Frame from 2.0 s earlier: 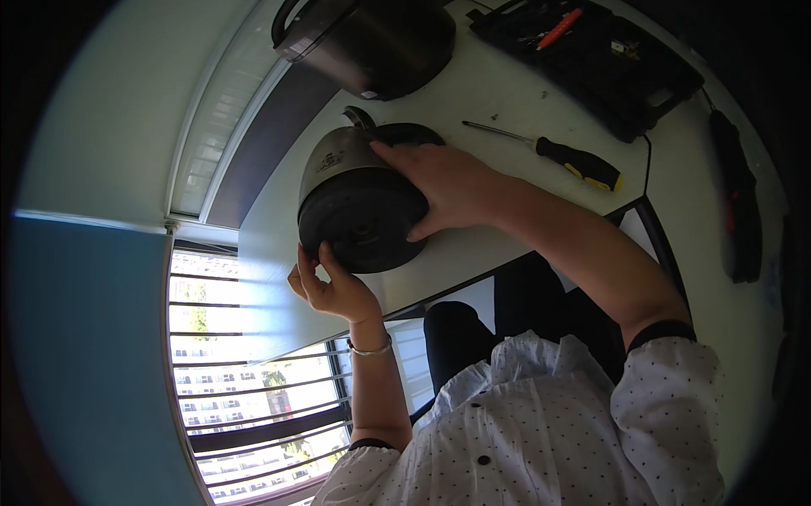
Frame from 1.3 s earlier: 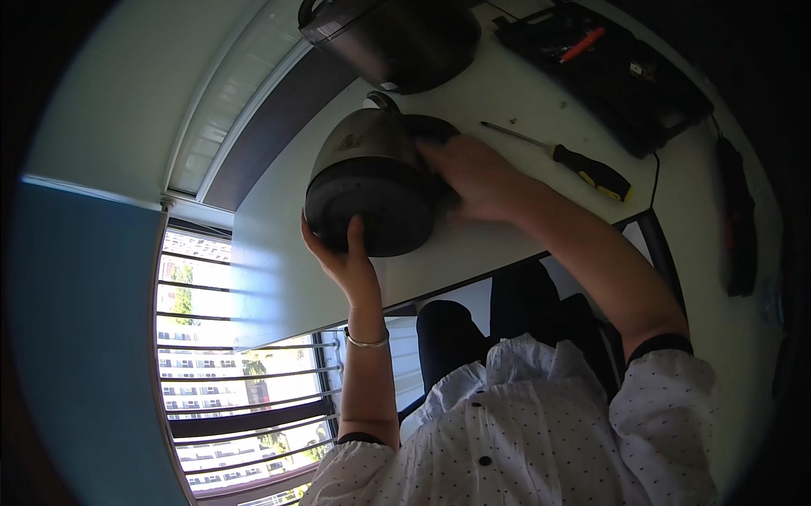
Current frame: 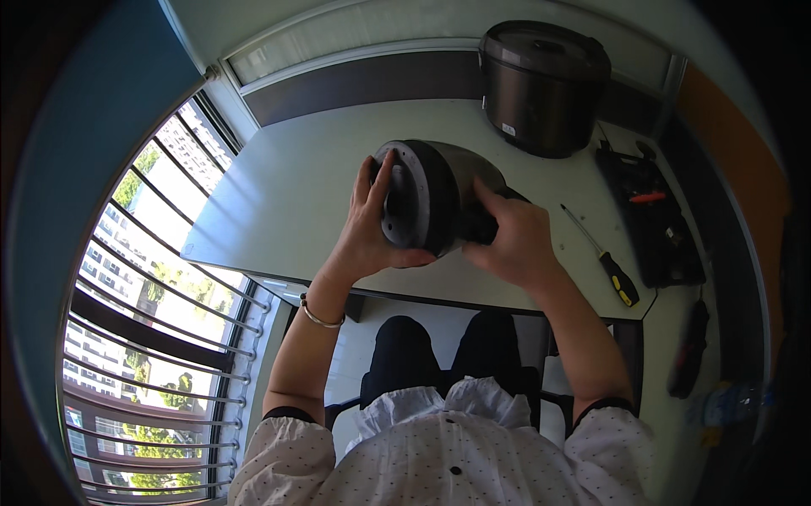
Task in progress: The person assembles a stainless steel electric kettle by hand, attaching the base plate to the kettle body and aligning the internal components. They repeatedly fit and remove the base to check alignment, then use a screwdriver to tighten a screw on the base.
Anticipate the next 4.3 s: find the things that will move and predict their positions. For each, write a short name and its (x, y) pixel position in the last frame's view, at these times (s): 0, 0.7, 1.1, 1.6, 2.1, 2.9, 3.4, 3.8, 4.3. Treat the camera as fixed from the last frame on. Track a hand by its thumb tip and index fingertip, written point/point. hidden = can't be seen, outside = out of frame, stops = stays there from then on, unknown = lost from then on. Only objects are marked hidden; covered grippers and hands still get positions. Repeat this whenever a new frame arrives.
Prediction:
stainless steel electric kettle: (444, 194) (438, 200) (435, 202) (431, 208) (433, 212) (436, 200) stops
left hand: (428, 266)/(390, 153) (423, 274)/(396, 156) (417, 280)/(390, 157) (413, 287)/(381, 168) (424, 292)/(393, 176) (439, 279)/(396, 174) (431, 271)/(397, 163) (429, 278)/(398, 159) (419, 272)/(412, 164)
right hand: (473, 246)/(478, 180) (485, 243)/(480, 179) (482, 247)/(464, 151) (485, 243)/(441, 160) (488, 249)/(442, 168) (479, 245)/(464, 211) (480, 245)/(474, 213) stops

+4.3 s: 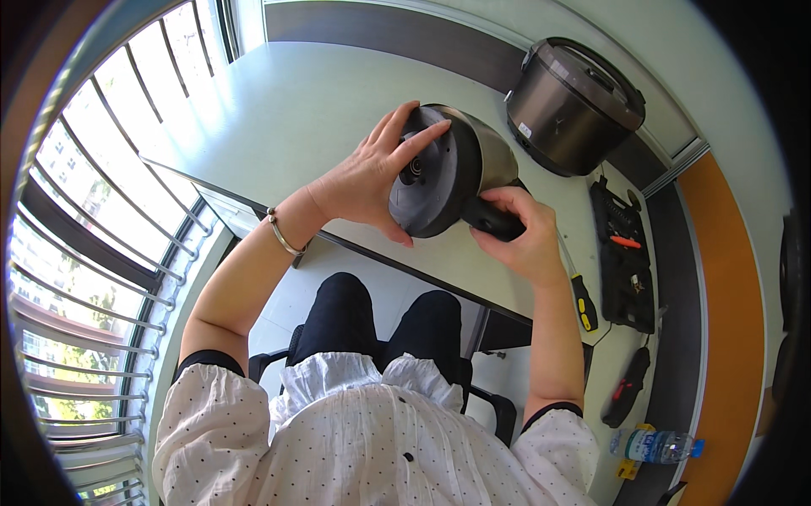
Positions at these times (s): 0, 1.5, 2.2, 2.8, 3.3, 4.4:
stainless steel electric kettle: (457, 168) (457, 162) (465, 161) (460, 159) (457, 162) (437, 178)
left hand: (403, 235)/(447, 123) (427, 227)/(451, 109) (431, 222)/(457, 117) (410, 224)/(456, 115) (425, 250)/(430, 106) (400, 205)/(416, 114)

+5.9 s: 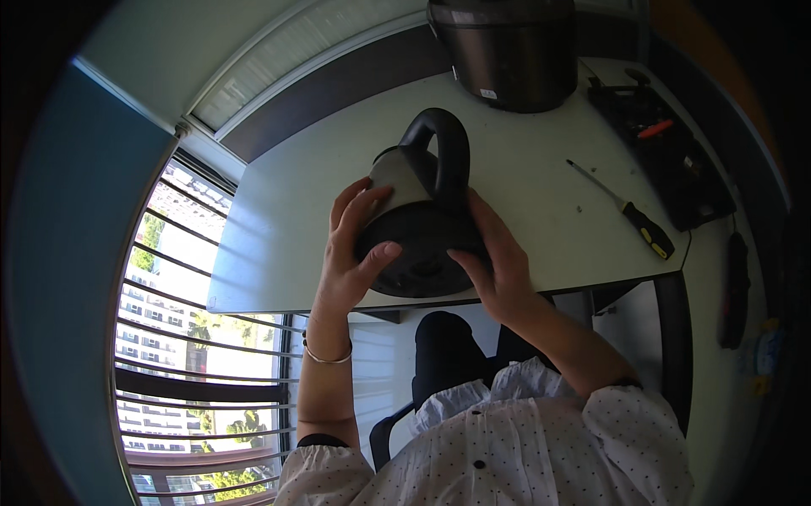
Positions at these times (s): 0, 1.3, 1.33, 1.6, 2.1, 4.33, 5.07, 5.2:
stainless steel electric kettle: (418, 213) (419, 216) (417, 219) (417, 209) (414, 218) (398, 210) (377, 238) (368, 243)
left hand: (398, 247)/(389, 191) (378, 198)/(389, 170) (376, 199)/(387, 172) (393, 191)/(408, 166) (396, 187)/(411, 165) (391, 248)/(366, 189) (360, 266)/(340, 206) (353, 275)/(334, 219)
right hand: (451, 253)/(469, 194) (430, 252)/(458, 201) (430, 252)/(458, 203) (446, 248)/(467, 206) (450, 237)/(467, 196) (412, 242)/(432, 182) (403, 273)/(417, 209) (408, 293)/(412, 216)

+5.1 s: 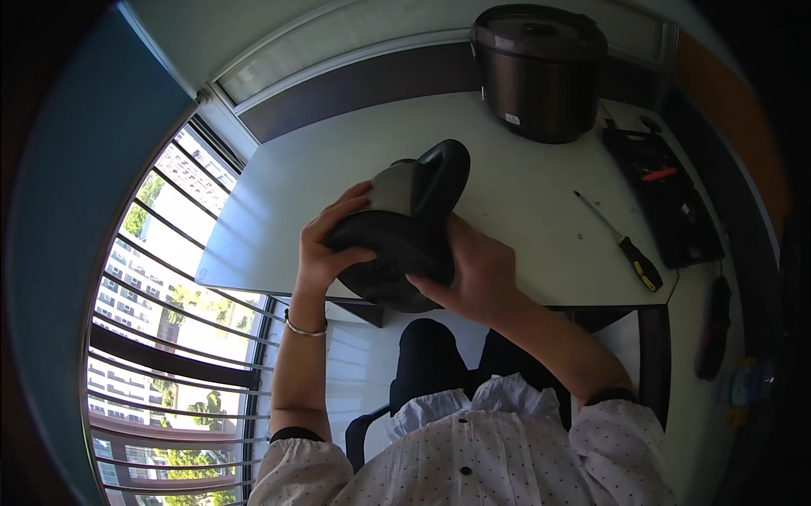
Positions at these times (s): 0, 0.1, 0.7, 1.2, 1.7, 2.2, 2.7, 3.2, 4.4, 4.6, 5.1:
stainless steel electric kettle: (398, 230) (388, 234) (391, 237) (393, 207) (399, 210) (410, 204) (414, 212) (405, 219) (417, 241) (423, 246) (431, 238)
left hand: (375, 255)/(367, 195) (366, 263)/(358, 205) (384, 252)/(369, 202) (363, 175)/(367, 149) (347, 214)/(353, 155) (392, 223)/(362, 152) (397, 246)/(370, 164) (433, 279)/(414, 194) (465, 305)/(423, 265) (459, 306)/(425, 281) (462, 302)/(432, 283)
right hand: (418, 267)/(442, 210) (418, 287)/(436, 215) (430, 268)/(409, 196) (380, 177)/(400, 138) (366, 130)/(401, 133) (371, 111)/(417, 125) (409, 104)/(434, 121) (443, 110)/(465, 139) (477, 216)/(484, 229) (476, 240)/(481, 248) (482, 251)/(484, 257)

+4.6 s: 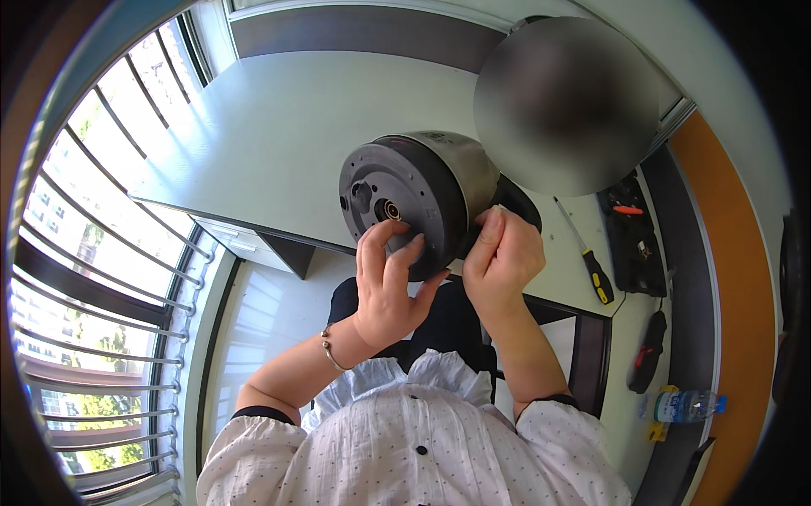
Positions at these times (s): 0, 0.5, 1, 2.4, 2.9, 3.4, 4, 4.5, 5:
stainless steel electric kettle: (424, 200) (430, 195) (430, 201) (469, 204) (497, 214) (500, 190) (486, 181) (481, 175) (471, 169)
left hand: (437, 272)/(419, 236) (439, 268)/(421, 240) (448, 278)/(430, 248) (426, 222)/(418, 151) (469, 254)/(443, 167) (464, 210)/(442, 150) (446, 188)/(433, 144) (446, 181)/(431, 144) (433, 175)/(425, 150)
right hand: (486, 209)/(485, 218) (482, 222)/(480, 228) (490, 229)/(488, 238) (513, 249)/(544, 204) (540, 276)/(557, 222) (545, 238)/(554, 196) (533, 216)/(536, 183) (531, 206)/(530, 176) (517, 196)/(528, 162)

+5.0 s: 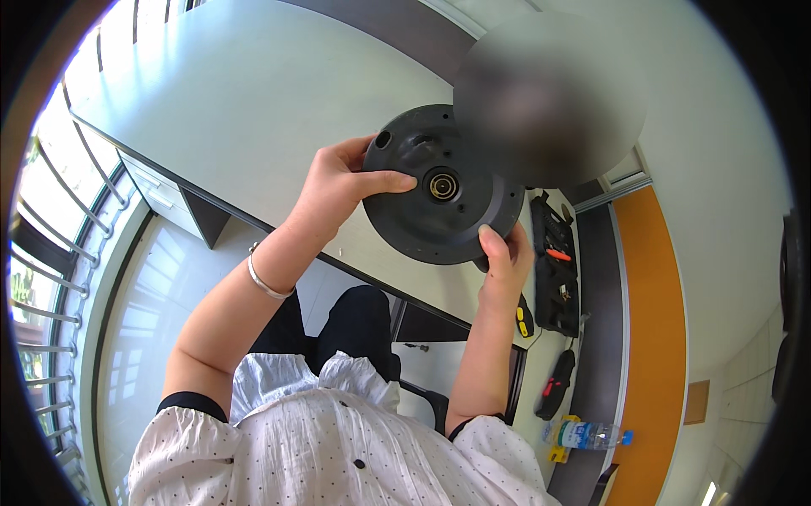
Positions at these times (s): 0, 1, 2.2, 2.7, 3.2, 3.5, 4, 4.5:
stainless steel electric kettle: (444, 186) (436, 197) (449, 186) (451, 158) (447, 177) (454, 186) (463, 190) (455, 195)
left hand: (408, 182)/(401, 151) (401, 197)/(393, 158) (418, 185)/(404, 148) (420, 157)/(401, 142) (394, 163)/(396, 151) (402, 175)/(400, 149) (411, 179)/(405, 150) (407, 182)/(399, 149)
right hand: (484, 227)/(496, 194) (475, 241)/(494, 199) (499, 224)/(496, 203) (506, 182)/(505, 168) (501, 207)/(506, 182) (508, 218)/(505, 197) (515, 224)/(508, 202) (506, 229)/(502, 203)

